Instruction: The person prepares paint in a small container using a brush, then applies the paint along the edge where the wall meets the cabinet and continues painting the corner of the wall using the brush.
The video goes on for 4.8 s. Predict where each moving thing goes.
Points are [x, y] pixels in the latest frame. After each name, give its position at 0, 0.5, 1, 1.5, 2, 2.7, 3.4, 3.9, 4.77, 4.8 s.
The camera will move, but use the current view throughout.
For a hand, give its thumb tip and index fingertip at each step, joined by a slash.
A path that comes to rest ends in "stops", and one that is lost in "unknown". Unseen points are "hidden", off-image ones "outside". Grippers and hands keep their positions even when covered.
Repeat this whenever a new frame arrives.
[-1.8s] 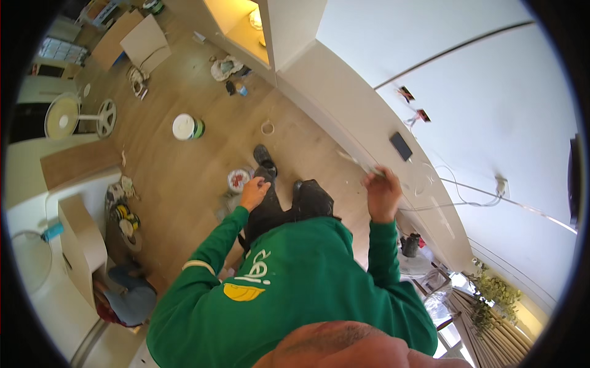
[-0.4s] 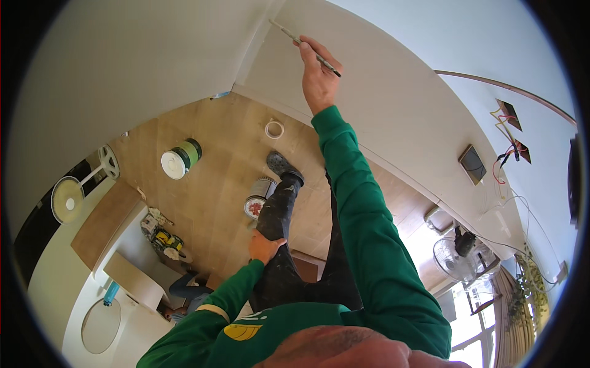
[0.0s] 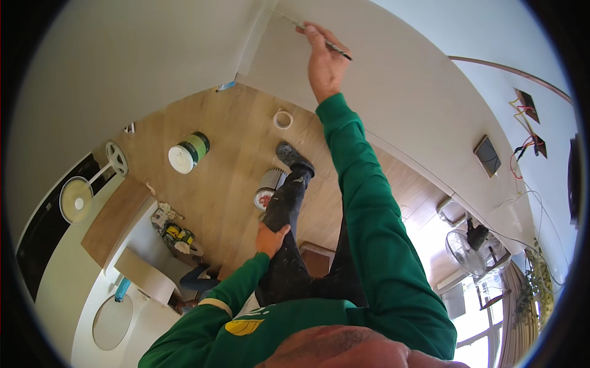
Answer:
thin paintbrush: [315, 36] [341, 86] [301, 63] [329, 79] [352, 149] [376, 164] [390, 172] [394, 180] [362, 171] [360, 172]
strip of masking tape: [255, 39] [255, 39] [255, 39] [255, 39] [255, 39] [257, 9] outside outside [229, 90] [227, 94]
left hand: [285, 225]/[265, 219] [241, 78]/[242, 91] [275, 197]/[264, 191] [269, 186]/[261, 177] [275, 19]/[271, 18] outside outside outside/[263, 1] [216, 132]/[215, 136] [214, 137]/[213, 141]
right hand: [312, 30]/[306, 27] [348, 81]/[337, 74] [299, 56]/[290, 55] [335, 75]/[324, 70] [365, 151]/[355, 144] [389, 169]/[379, 159] [402, 177]/[392, 167] [405, 184]/[396, 174] [376, 175]/[367, 165] [374, 176]/[364, 166]

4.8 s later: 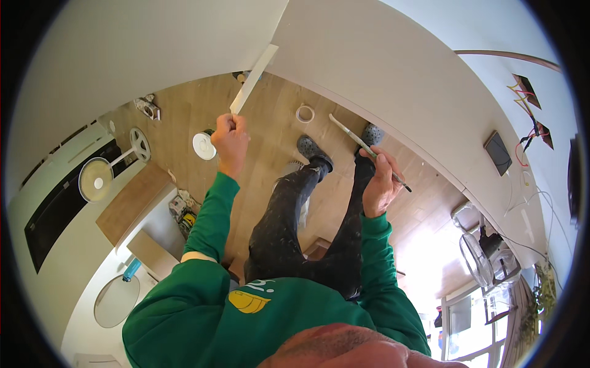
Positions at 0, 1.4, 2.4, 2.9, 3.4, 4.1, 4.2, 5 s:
thin paintbrush: [370, 153] [318, 161] [219, 54] [228, 40] [211, 14] outside [205, 4] [198, 21]
strip of masking tape: [254, 79] [230, 222] hidden hidden hidden hidden hidden hidden
left hand: [239, 117]/[238, 121] [217, 230]/[219, 230] [224, 200]/[226, 199] [232, 203]/[232, 202] [235, 204]/[234, 202] [227, 210]/[227, 209] [233, 228]/[232, 227] [222, 218]/[224, 224]
right hand: [382, 156]/[374, 147] [322, 172]/[315, 158] [211, 70]/[214, 61] [216, 56]/[220, 41] [199, 20]/[205, 12] [205, 11]/outside [198, 16]/outside [271, 172]/[279, 171]

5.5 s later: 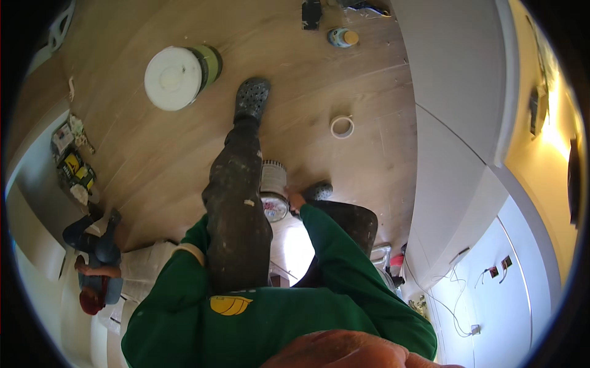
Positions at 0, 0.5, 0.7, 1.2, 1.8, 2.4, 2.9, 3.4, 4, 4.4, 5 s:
thin paintbrush: [541, 60] [541, 60] [541, 60] [541, 60] [541, 60] [541, 60] [541, 60] [530, 38] hidden [497, 28] [477, 4]
green paint bucket with white lid: [182, 76] [182, 76] [182, 76] [226, 69] [319, 156] hidden hidden hidden hidden hidden hidden
silver and red paint can: [274, 191] [197, 194] [184, 182] stops
roll of masking tape: [342, 127] [342, 127] [342, 127] [348, 118] [352, 107] [357, 111] stops
left hand: [229, 180]/[231, 183] [190, 178]/[196, 175] [141, 108]/[142, 102] [219, 53]/[219, 46] [287, 80]/[284, 57] [259, 63]/[257, 55] [404, 58]/[396, 40] unknown
right hand: [284, 188]/[283, 193] [236, 177]/[241, 188] [259, 164]/[264, 160] [351, 110]/[354, 101] [356, 107]/[361, 99] [329, 143]/[328, 139] [388, 110]/[389, 105] [528, 39]/[527, 36] unknown

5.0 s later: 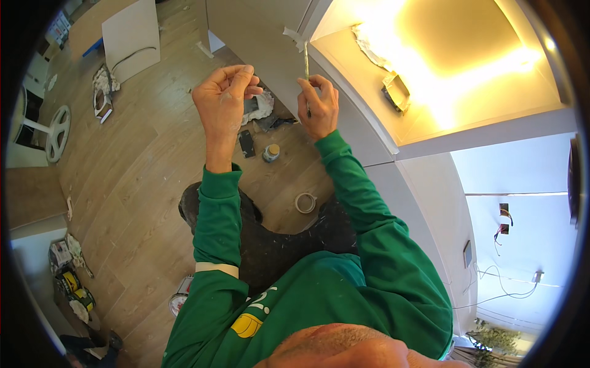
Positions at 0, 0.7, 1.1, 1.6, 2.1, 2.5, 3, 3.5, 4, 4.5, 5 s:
thin paintbrush: [307, 78] [313, 73] [324, 55] [332, 53] [345, 51] outside outside outside outside outside hidden
left hand: [250, 67]/[249, 69] [254, 68]/[253, 71] [251, 70]/[252, 72] [254, 69]/[255, 73] [255, 71]/[256, 73] [260, 69]/[261, 72] [261, 69]/[263, 74] [262, 68]/[264, 73] [263, 68]/[265, 73] stops
right hand: [306, 94]/[301, 79] [310, 91]/[305, 76] [316, 78]/[315, 59] [322, 73]/[322, 54] [334, 71]/[333, 52] [438, 8]/outside outside outside outside outside unknown

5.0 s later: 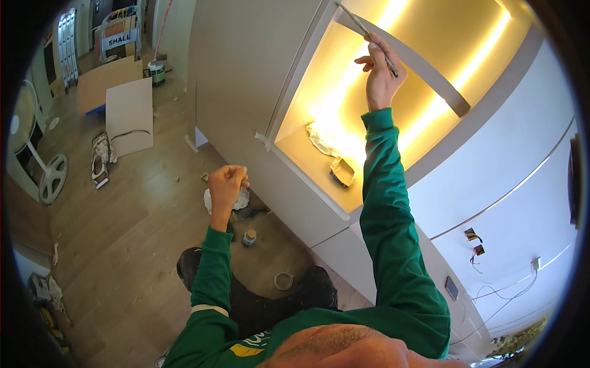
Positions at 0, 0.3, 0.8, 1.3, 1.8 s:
thin paintbrush: [368, 37] [363, 54] outside outside [380, 11]
right hand: [375, 46]/[370, 37] [369, 60]/[365, 52] [390, 6]/outside outside [384, 20]/[379, 12]

